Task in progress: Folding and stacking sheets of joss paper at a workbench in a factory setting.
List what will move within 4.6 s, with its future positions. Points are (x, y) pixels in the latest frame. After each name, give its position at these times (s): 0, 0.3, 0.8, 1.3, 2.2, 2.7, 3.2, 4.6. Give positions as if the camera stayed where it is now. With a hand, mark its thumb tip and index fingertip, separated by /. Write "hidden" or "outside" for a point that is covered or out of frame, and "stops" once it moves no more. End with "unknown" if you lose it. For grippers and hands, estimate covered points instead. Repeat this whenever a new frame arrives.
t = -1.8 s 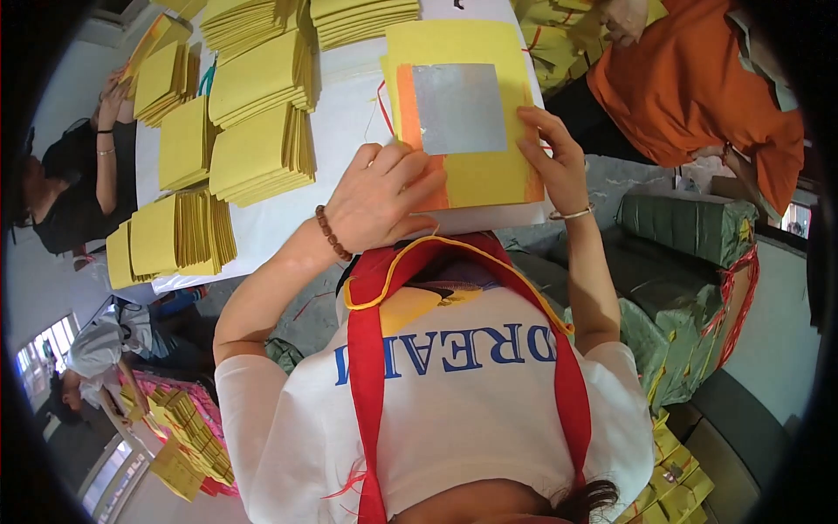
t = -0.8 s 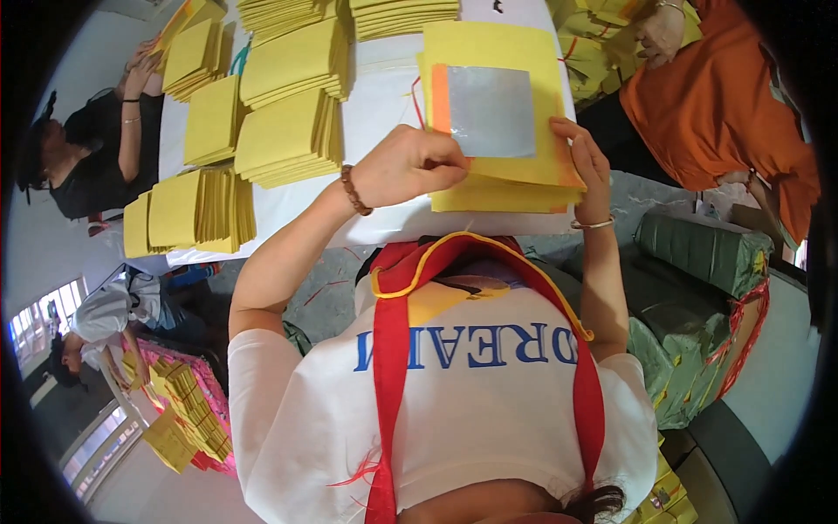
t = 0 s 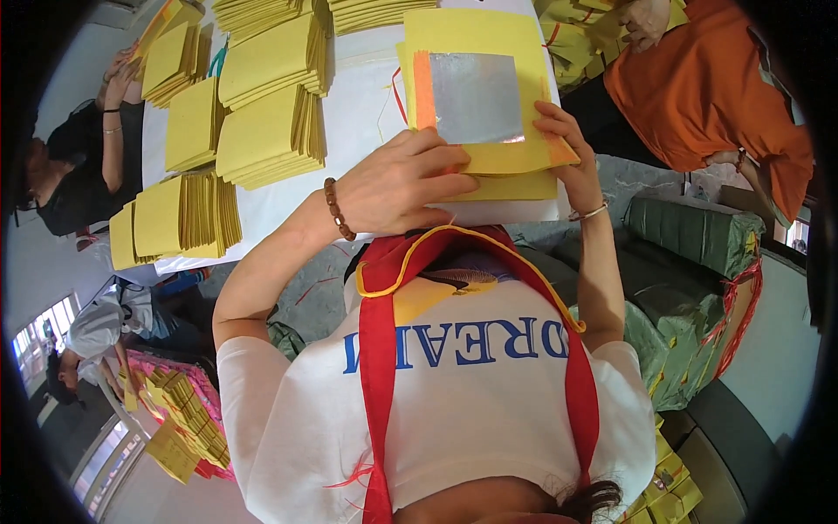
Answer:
bunch of yellow joss paper sheets: (479, 97) (480, 97) (477, 97) (481, 97) (484, 127) (473, 113) (480, 111) (467, 67)
left hand: (438, 213)/(468, 184) (436, 218)/(468, 173) (439, 191)/(458, 170) (443, 148)/(448, 93) (429, 151)/(427, 145) (435, 118)/(438, 118) (439, 113)/(440, 64) (419, 109)/(451, 74)
right hand: (540, 162)/(535, 126) (543, 163)/(536, 127) (544, 165)/(537, 125) (536, 149)/(532, 133) (535, 156)/(537, 123) (520, 129)/(522, 102) (521, 129)/(525, 105) (577, 139)/(565, 112)

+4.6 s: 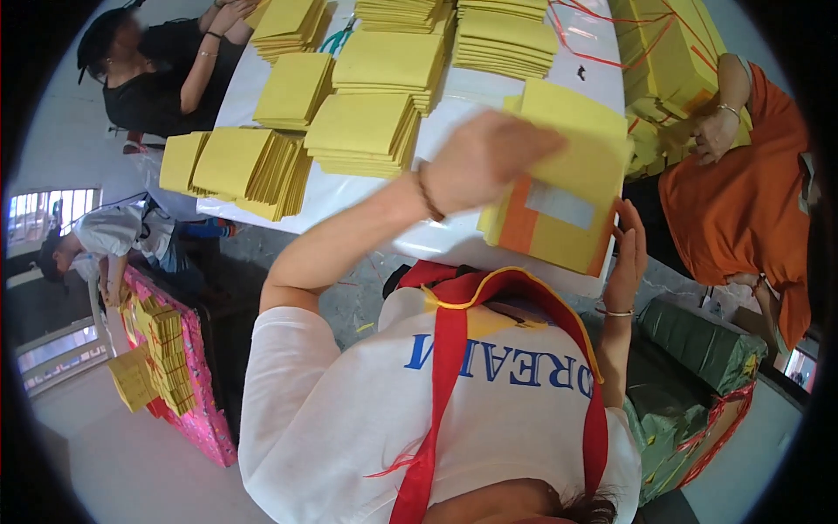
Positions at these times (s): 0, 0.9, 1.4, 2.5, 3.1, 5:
bunch of yellow joss paper sheets: (566, 141) (362, 126) stops
left hand: (521, 163)/(558, 145) (366, 164)/(365, 124) (361, 149)/(366, 122) (349, 154)/(377, 141) (358, 170)/(372, 150) (361, 169)/(376, 155)
right hand: (630, 229)/(626, 203) (562, 216)/(591, 201) (552, 207)/(540, 180) unknown

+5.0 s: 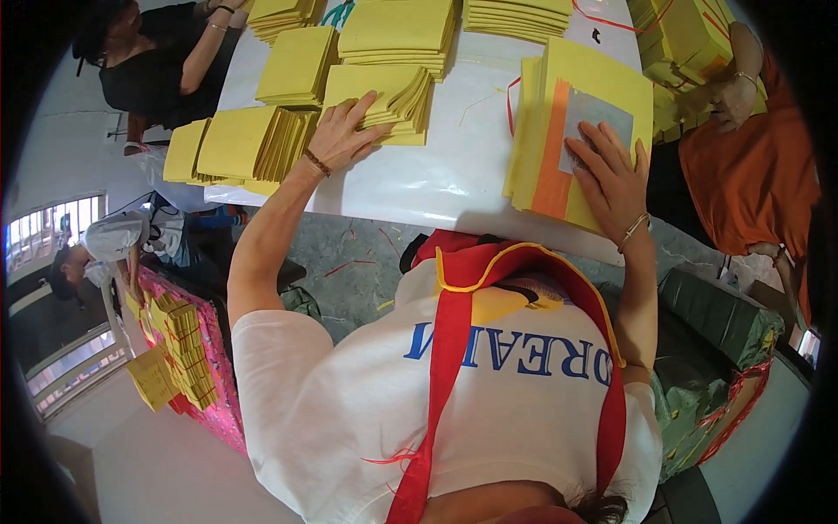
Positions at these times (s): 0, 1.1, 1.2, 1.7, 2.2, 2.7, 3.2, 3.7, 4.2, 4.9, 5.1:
left hand: (374, 140)/(390, 124) (381, 135)/(381, 95) (382, 134)/(382, 93) (382, 132)/(384, 93) (383, 131)/(389, 95) (379, 129)/(379, 96) (378, 126)/(376, 96) (496, 142)/(500, 99) (553, 134)/(529, 95) (549, 208)/(559, 195) (552, 200)/(553, 191)
right hand: (583, 170)/(573, 143) (582, 167)/(573, 140) (582, 167)/(573, 140) (581, 166)/(572, 140) (582, 166)/(573, 140) (581, 165)/(573, 139) (582, 166)/(573, 138) (577, 169)/(570, 140) (655, 162)/(666, 137) (626, 194)/(615, 195) (632, 192)/(616, 196)

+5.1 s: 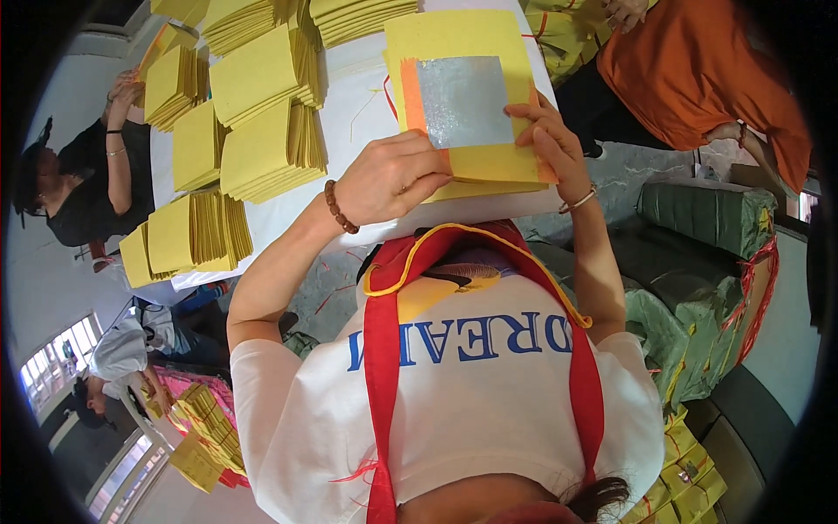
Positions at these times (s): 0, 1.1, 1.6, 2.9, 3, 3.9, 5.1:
bunch of yellow joss paper sheets: (466, 101) (467, 99) (477, 137) (455, 81) (457, 79) (462, 79) (266, 141)
left hand: (442, 183)/(441, 173) (429, 155)/(441, 142) (420, 168)/(443, 150) (402, 92)/(373, 49) (439, 100)/(432, 46) (486, 140)/(495, 104) (276, 175)/(274, 143)
right hand: (533, 135)/(520, 146) (521, 150)/(511, 129) (532, 159)/(526, 138) (512, 108)/(517, 83) (513, 108)/(517, 83) (554, 75)/(533, 50) (555, 110)/(551, 90)

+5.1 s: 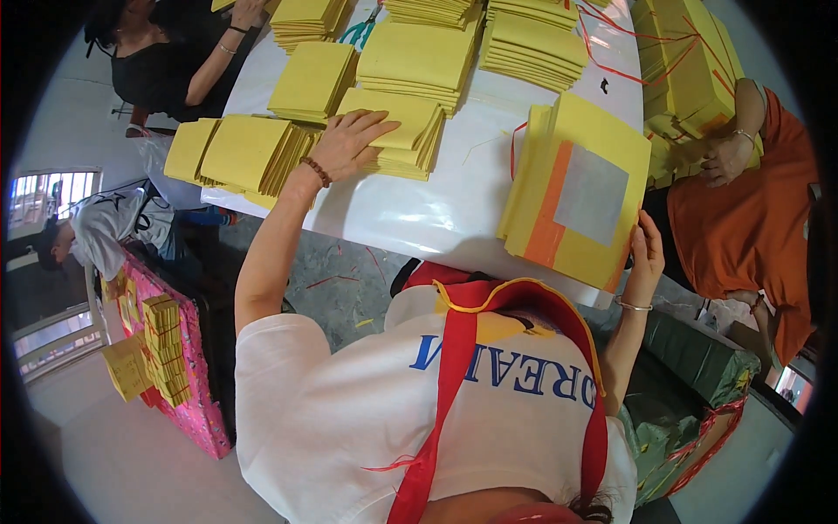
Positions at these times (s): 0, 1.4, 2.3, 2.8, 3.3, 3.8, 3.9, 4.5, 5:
stack of silver-foil joss paper: (576, 191) (576, 190) (559, 196) (562, 196) (581, 200) stops
bunch of yellow joss paper sheets: (587, 191) (580, 190) (561, 194) (564, 196) (587, 196) stops
left hand: (376, 154)/(392, 123) (516, 136)/(535, 145) (517, 154)/(529, 152) (517, 154)/(530, 152) (495, 136)/(508, 118) (533, 265)/(558, 231) (527, 267)/(553, 238) (548, 226)/(542, 225) (543, 220)/(541, 224)
right hand: (638, 230)/(641, 212) (636, 198)/(603, 183) (616, 203)/(597, 190) (609, 206)/(605, 185) (680, 253)/(667, 196) (603, 249)/(601, 237) (605, 248)/(603, 240) (651, 246)/(603, 230) (647, 253)/(604, 223)

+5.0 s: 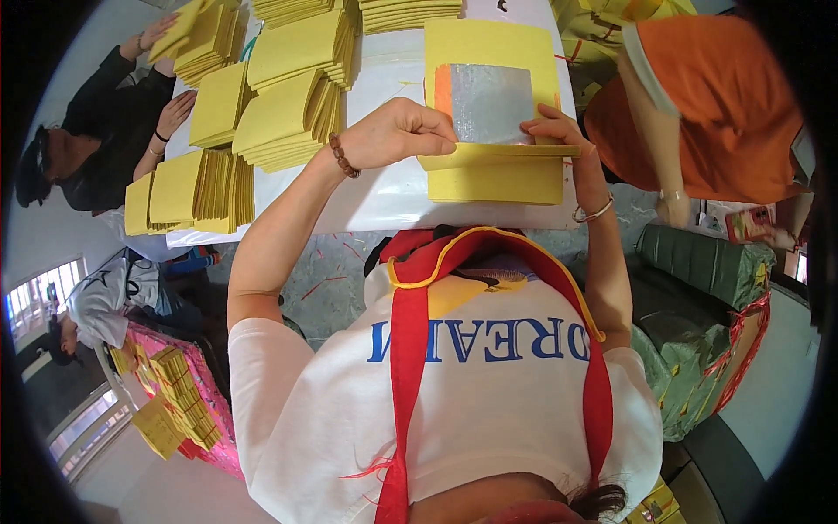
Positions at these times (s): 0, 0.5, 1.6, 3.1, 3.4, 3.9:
left hand: (447, 147)/(450, 153) (446, 147)/(447, 152) (448, 156)/(454, 151) (446, 119)/(436, 113) (446, 116)/(433, 105) (515, 152)/(525, 110)
right hand: (584, 144)/(530, 132) (547, 177)/(528, 134) (540, 165)/(528, 144) (545, 132)/(548, 109) stops

